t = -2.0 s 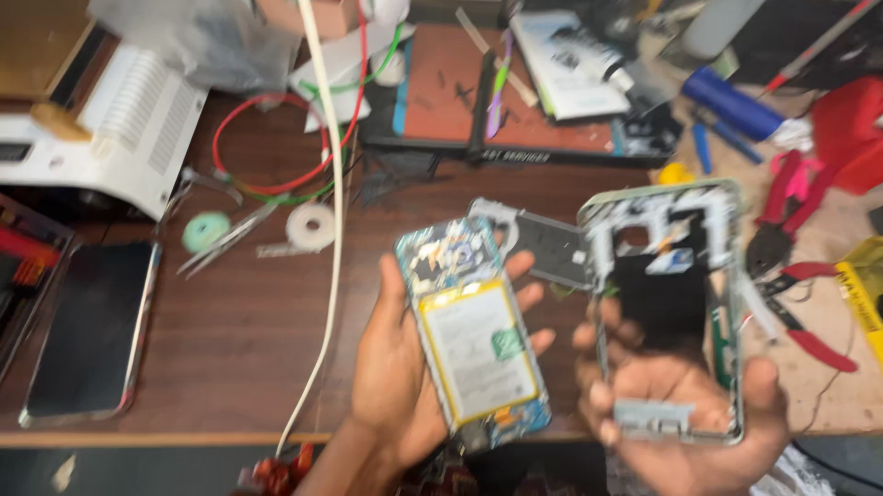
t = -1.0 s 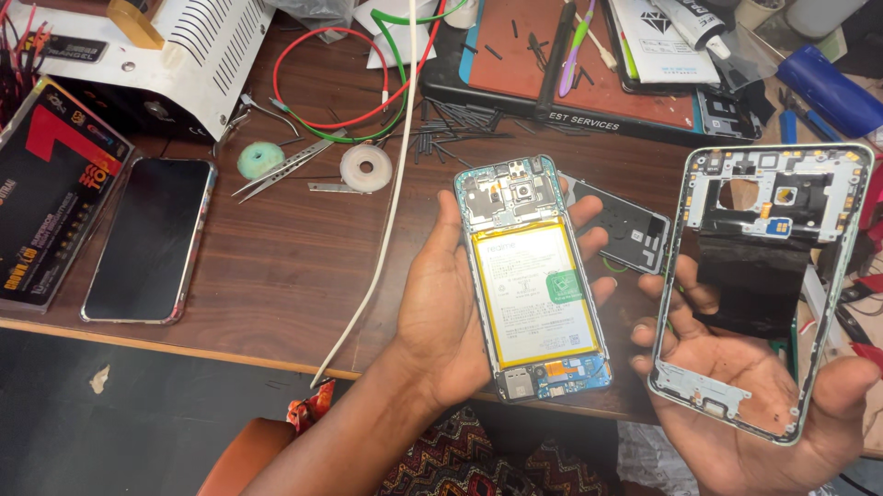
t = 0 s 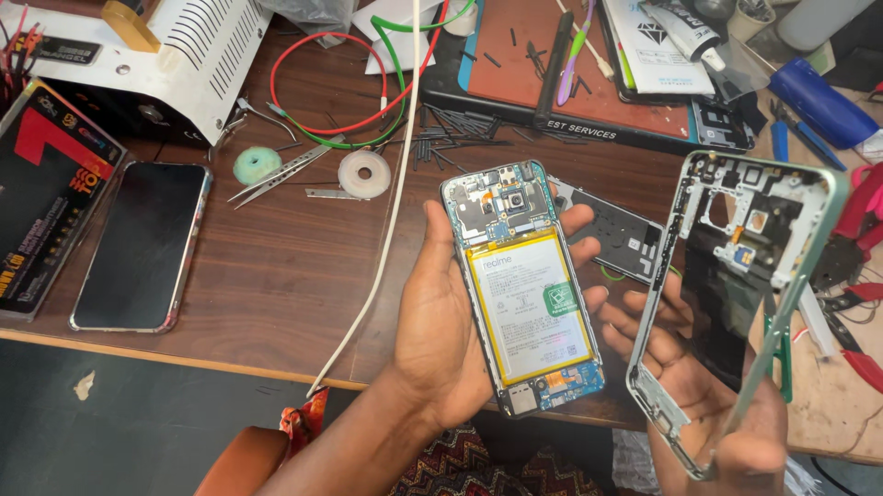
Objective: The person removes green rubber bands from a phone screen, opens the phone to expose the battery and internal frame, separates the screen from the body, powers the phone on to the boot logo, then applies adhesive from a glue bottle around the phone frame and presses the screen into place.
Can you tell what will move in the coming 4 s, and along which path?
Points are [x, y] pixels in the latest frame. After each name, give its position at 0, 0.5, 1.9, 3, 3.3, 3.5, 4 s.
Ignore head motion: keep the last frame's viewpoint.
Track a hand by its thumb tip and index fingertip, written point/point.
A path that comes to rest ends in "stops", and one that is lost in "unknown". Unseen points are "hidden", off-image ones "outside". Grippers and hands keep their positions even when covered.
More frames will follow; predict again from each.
realme phone body with screen and battery: [523, 288] [519, 286] [537, 295] [530, 296] [555, 310] [554, 309] [554, 324]
pale green phone frame: [731, 310] [693, 294] [656, 292] [609, 301] [562, 313] [558, 312] [554, 324]
left hand: [420, 200]/[552, 192] [417, 205]/[547, 189] [449, 211]/[582, 207] [464, 229]/[580, 233] [463, 226]/[603, 231] [458, 227]/[607, 239] [478, 234]/[609, 249]
right hand: [760, 440]/[674, 287] [641, 390]/[710, 284] [598, 366]/[667, 286] [546, 365]/[639, 289] [504, 391]/[565, 303] [506, 386]/[567, 304] [569, 369]/[611, 295]

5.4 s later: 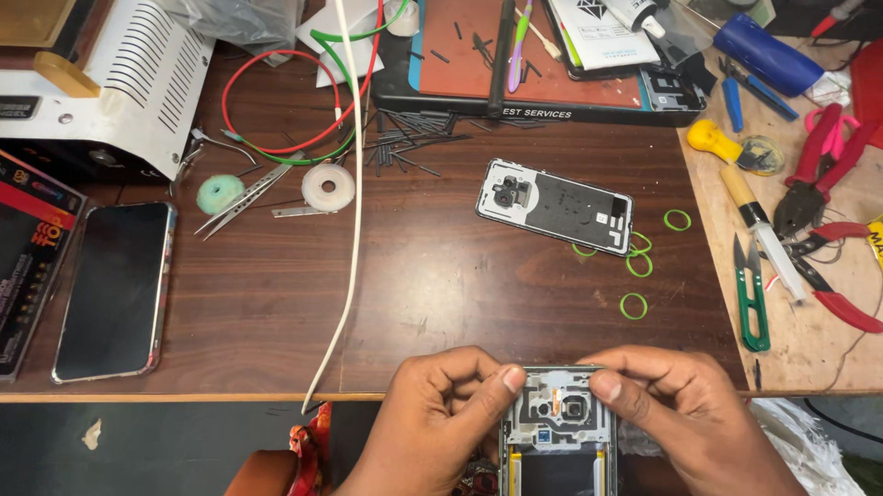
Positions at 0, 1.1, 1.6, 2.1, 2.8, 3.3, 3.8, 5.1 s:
realme phone body with screen and battery: [557, 462] [550, 470] [551, 446] [553, 424] [553, 291] [552, 267] [591, 317] [603, 344]
pale green phone frame: [557, 448] [550, 456] [551, 437] [553, 420] [553, 291] [552, 267] [591, 317] [603, 339]
left hand: [515, 379]/[521, 406] [505, 456]/[527, 418] unknown
right hand: [600, 384]/[577, 382] [606, 492]/[572, 478] unknown

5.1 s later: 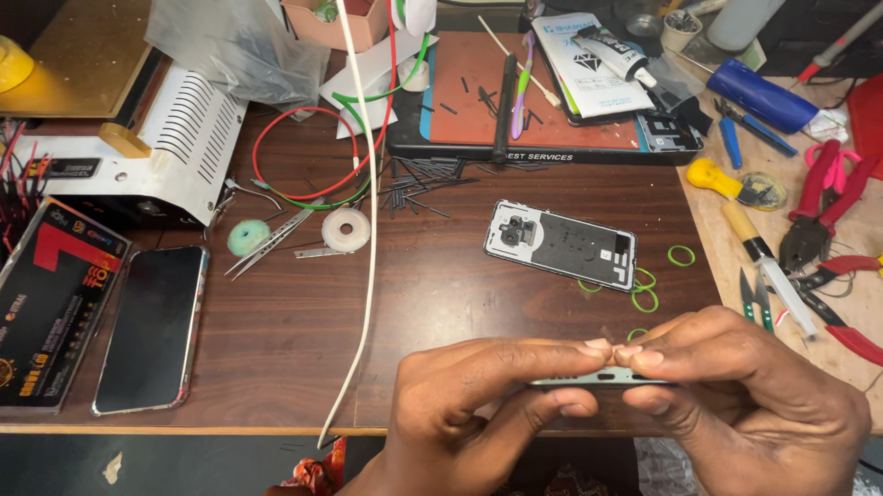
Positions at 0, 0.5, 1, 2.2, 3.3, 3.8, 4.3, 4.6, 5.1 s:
realme phone body with screen and battery: [596, 382] [591, 367] [581, 373] [607, 387] [623, 371] [643, 379] [616, 373] [619, 362] [580, 338]
pale green phone frame: [596, 378] [591, 363] [581, 367] [607, 380] [623, 363] [642, 373] [615, 365] [617, 351] [580, 332]
left hand: [585, 399]/[592, 352] [563, 377]/[568, 345] [562, 373]/[562, 349] [553, 388]/[574, 339] [571, 394]/[561, 336] [583, 391]/[569, 349] [540, 386]/[542, 349] [548, 379]/[542, 323] [559, 364]/[563, 312]
right hand: [634, 389]/[650, 363] [620, 380]/[622, 340] [593, 380]/[601, 342] [640, 394]/[651, 368] [645, 379]/[645, 349] [646, 390]/[643, 366] [688, 373]/[689, 362] [714, 365]/[714, 351] [645, 366]/[654, 309]

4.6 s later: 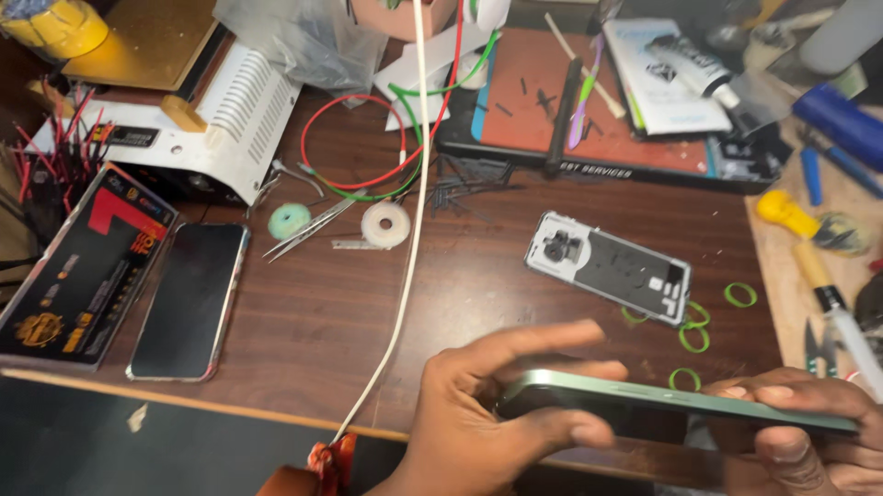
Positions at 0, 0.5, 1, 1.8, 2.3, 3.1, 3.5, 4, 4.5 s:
realme phone body with screen and battery: [669, 411] [645, 392] [612, 390] [644, 397] [686, 418] [699, 442] [710, 451] [713, 453] [698, 436]
pale green phone frame: [669, 398] [645, 385] [624, 366] [616, 346] [635, 364] [654, 395] [709, 432] [711, 431] [695, 417]
left hand: [594, 424]/[593, 359] [615, 416]/[628, 360] [602, 411]/[600, 331] [600, 404]/[596, 345] [608, 420]/[618, 387] [622, 445]/[629, 417] [653, 483]/[639, 437] [604, 474]/[592, 427] [616, 477]/[620, 413]
right hand: [777, 428]/[776, 411] [697, 418]/[715, 357] [661, 400]/[679, 350] [728, 387]/[735, 344] [764, 416]/[778, 374] [749, 436]/[745, 359] [755, 436]/[738, 401] [842, 429]/[831, 412] [841, 400]/[810, 379]

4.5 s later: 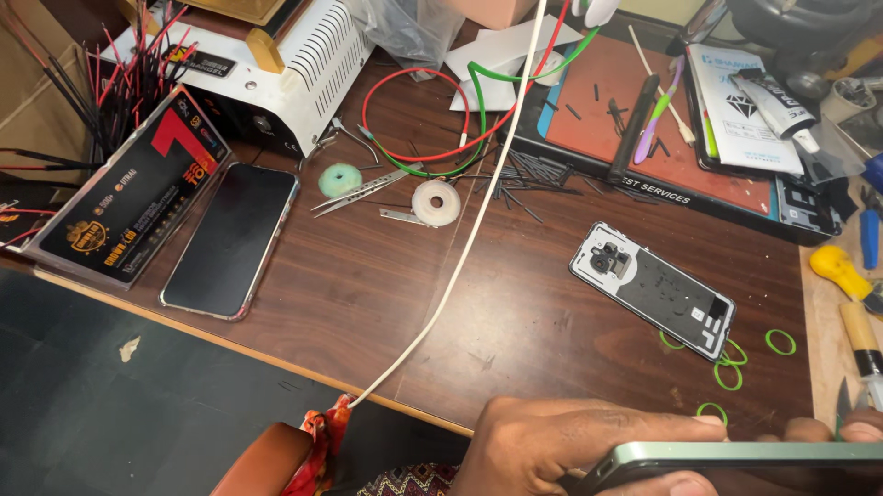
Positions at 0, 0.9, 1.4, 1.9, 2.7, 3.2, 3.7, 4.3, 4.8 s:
realme phone body with screen and battery: [738, 471] [690, 423] [597, 379] [591, 363] [575, 356] stops
left hand: [696, 492]/[699, 429] [618, 337]/[720, 375] [536, 301]/[665, 354] [535, 293]/[647, 344] [524, 295]/[620, 332] [523, 295]/[620, 330] [527, 295]/[623, 336] stops
right hand: [876, 465]/[846, 438] [698, 341]/[672, 289] [803, 392]/[778, 362] [695, 383]/[663, 357] [662, 376]/[632, 335] [663, 375]/[632, 337] [665, 377]/[634, 339] [661, 379]/[634, 339] [655, 376]/[628, 342]

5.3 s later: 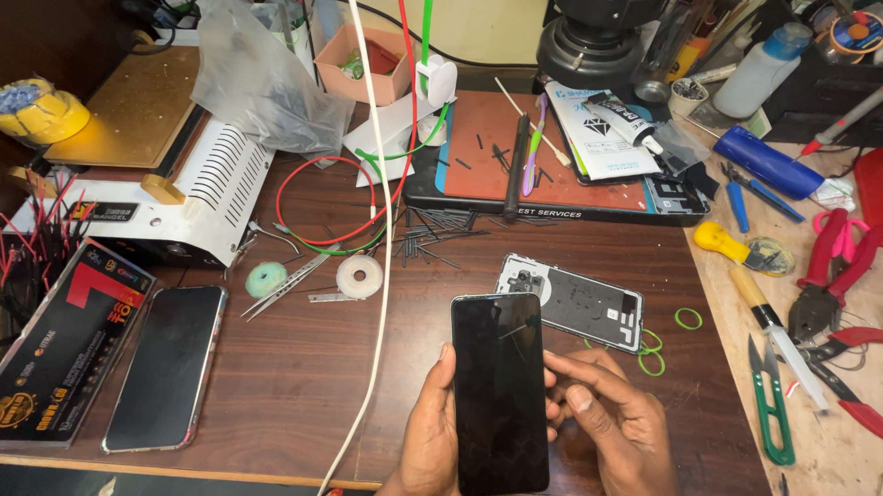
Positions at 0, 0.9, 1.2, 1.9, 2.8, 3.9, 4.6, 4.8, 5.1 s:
realme phone body with screen and battery: [499, 393] [501, 394] [500, 392] [504, 316] [509, 313] [508, 323] [514, 338] [519, 348] [522, 351]
left hand: [444, 348]/[533, 357] [442, 346]/[535, 361] [443, 345]/[537, 363] [460, 261]/[543, 289] [460, 257]/[549, 279] [463, 264]/[550, 291] [475, 268]/[557, 295] [479, 271]/[563, 305] [523, 308]/[563, 317]
right hand: [574, 390]/[549, 361] [575, 390]/[548, 360] [573, 387]/[547, 359] [585, 298]/[556, 284] [569, 287]/[556, 253] [573, 295]/[558, 259] [581, 296]/[570, 260] [577, 305]/[577, 243] [581, 305]/[571, 263]

